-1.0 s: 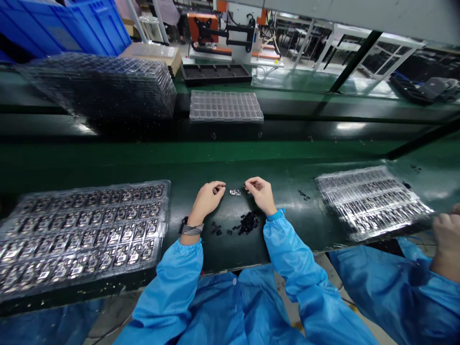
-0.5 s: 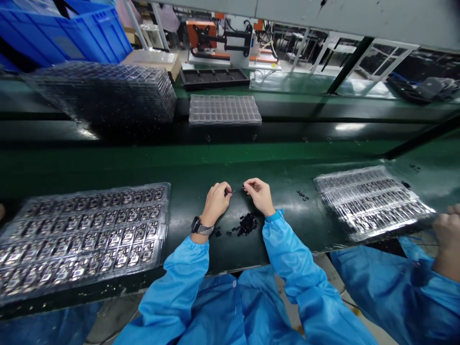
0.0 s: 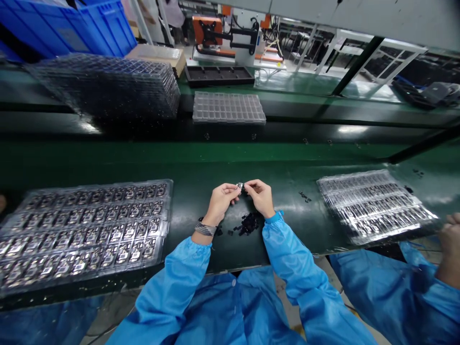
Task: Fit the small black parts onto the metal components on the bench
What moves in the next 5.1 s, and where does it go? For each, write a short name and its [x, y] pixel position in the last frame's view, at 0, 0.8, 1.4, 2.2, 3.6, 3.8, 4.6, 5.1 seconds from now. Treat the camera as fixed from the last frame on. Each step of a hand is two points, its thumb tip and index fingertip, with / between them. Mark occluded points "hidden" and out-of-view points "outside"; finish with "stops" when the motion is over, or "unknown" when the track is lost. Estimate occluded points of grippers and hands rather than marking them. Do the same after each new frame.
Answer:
right hand: [245, 186]/[245, 187] [245, 185]/[245, 187] [244, 185]/[245, 187] [243, 186]/[245, 187] [240, 192]/[240, 195] [239, 192]/[240, 195] [237, 195]/[236, 199] [235, 198]/[232, 200]

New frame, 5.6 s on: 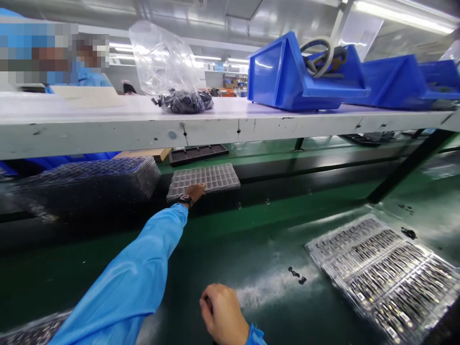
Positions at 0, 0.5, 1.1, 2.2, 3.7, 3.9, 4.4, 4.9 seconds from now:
clear plastic compartment tray: [204, 179] [204, 178] [204, 178] [203, 177] [184, 211] [111, 279] outside outside
left hand: [204, 193]/[205, 192] [204, 189]/[203, 189] [203, 190]/[202, 192] [203, 187]/[202, 187] [146, 240]/[152, 239] outside unknown
right hand: [207, 304]/[202, 307] [205, 306]/[202, 307] [213, 273]/[210, 280] [232, 181]/[230, 180] [239, 192]/[233, 187] [204, 242]/[203, 225] outside/[83, 328] outside/[97, 331]

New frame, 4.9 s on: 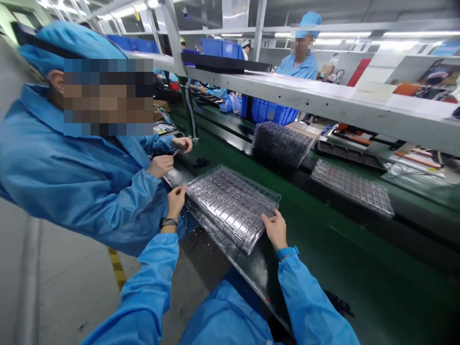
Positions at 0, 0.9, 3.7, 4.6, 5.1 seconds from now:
right hand: [263, 216]/[271, 209] [261, 221]/[274, 212] [329, 288]/[326, 284] [323, 282]/[321, 280] [333, 280]/[328, 274]

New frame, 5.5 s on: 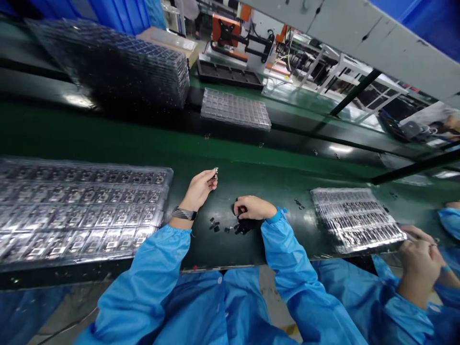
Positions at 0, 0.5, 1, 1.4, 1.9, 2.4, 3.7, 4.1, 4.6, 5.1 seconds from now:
small silver metal component: [216, 172] [222, 176] [228, 181] [231, 185] [233, 186] [236, 188] stops
left hand: [218, 171]/[216, 174] [225, 175]/[221, 179] [231, 180]/[227, 184] [236, 184]/[231, 187] [237, 185]/[232, 188] [239, 191]/[236, 188] [240, 193]/[237, 188] stops
right hand: [240, 217]/[236, 215] [242, 195]/[238, 192] [247, 187]/[247, 187] [246, 186]/[245, 185] [243, 187]/[245, 187] [241, 189]/[242, 189] [241, 189]/[243, 185] [241, 189]/[240, 190] stops

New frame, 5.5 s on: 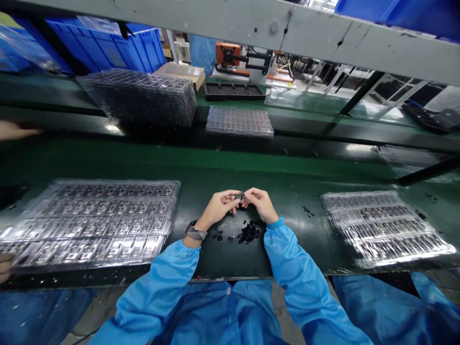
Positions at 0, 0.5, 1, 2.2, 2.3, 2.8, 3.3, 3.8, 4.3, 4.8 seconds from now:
small silver metal component: [240, 196] [137, 218] [141, 247] hidden hidden hidden hidden [151, 247] stops
small black plastic part: [242, 196] [141, 216] [149, 245] hidden hidden hidden hidden hidden hidden hidden
small silver metal component: hidden hidden hidden hidden hidden hidden [218, 136] [234, 187] [245, 195] [246, 197]
left hand: [242, 202]/[242, 196] [143, 228]/[142, 215] [154, 248]/[150, 244] [174, 190]/[167, 194] [181, 177]/[176, 180] [198, 146]/[194, 146] [219, 140]/[216, 138] [236, 188]/[234, 183] [247, 200]/[246, 193] [248, 201]/[247, 194]
right hand: [245, 194]/[244, 199] [242, 198]/[243, 202] [242, 199]/[243, 202] [244, 231]/[241, 226] [244, 231]/[242, 227] [250, 212]/[248, 214] [251, 221]/[248, 223] [247, 204]/[247, 202] [249, 198]/[251, 196] [249, 197]/[251, 196]

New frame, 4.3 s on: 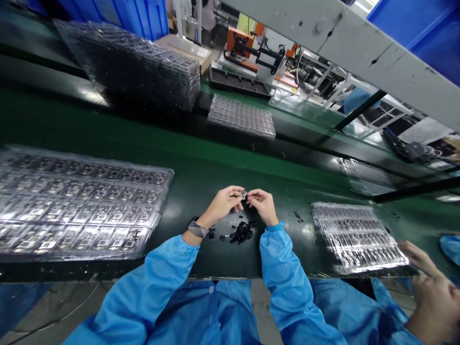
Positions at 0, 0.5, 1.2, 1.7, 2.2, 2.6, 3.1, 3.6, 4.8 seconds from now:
small silver metal component: [243, 195] [243, 197] [244, 200] [243, 200] [200, 239] [107, 240] [109, 241] hidden hidden
small black plastic part: [247, 196] [246, 197] [246, 199] [245, 199] [206, 235] [115, 236] hidden hidden hidden
left hand: [245, 200]/[244, 192] [247, 201]/[245, 194] [246, 204]/[245, 199] [246, 205]/[246, 198] [201, 247]/[204, 227] [116, 246]/[114, 233] [114, 238]/[110, 234] [238, 186]/[236, 183] [255, 143]/[253, 140]
right hand: [247, 197]/[248, 196] [247, 197]/[248, 195] [247, 201]/[248, 195] [244, 199]/[246, 203] [248, 194]/[247, 199] [243, 198]/[244, 202] [243, 201]/[242, 204] [241, 219]/[240, 219] [241, 206]/[239, 204]

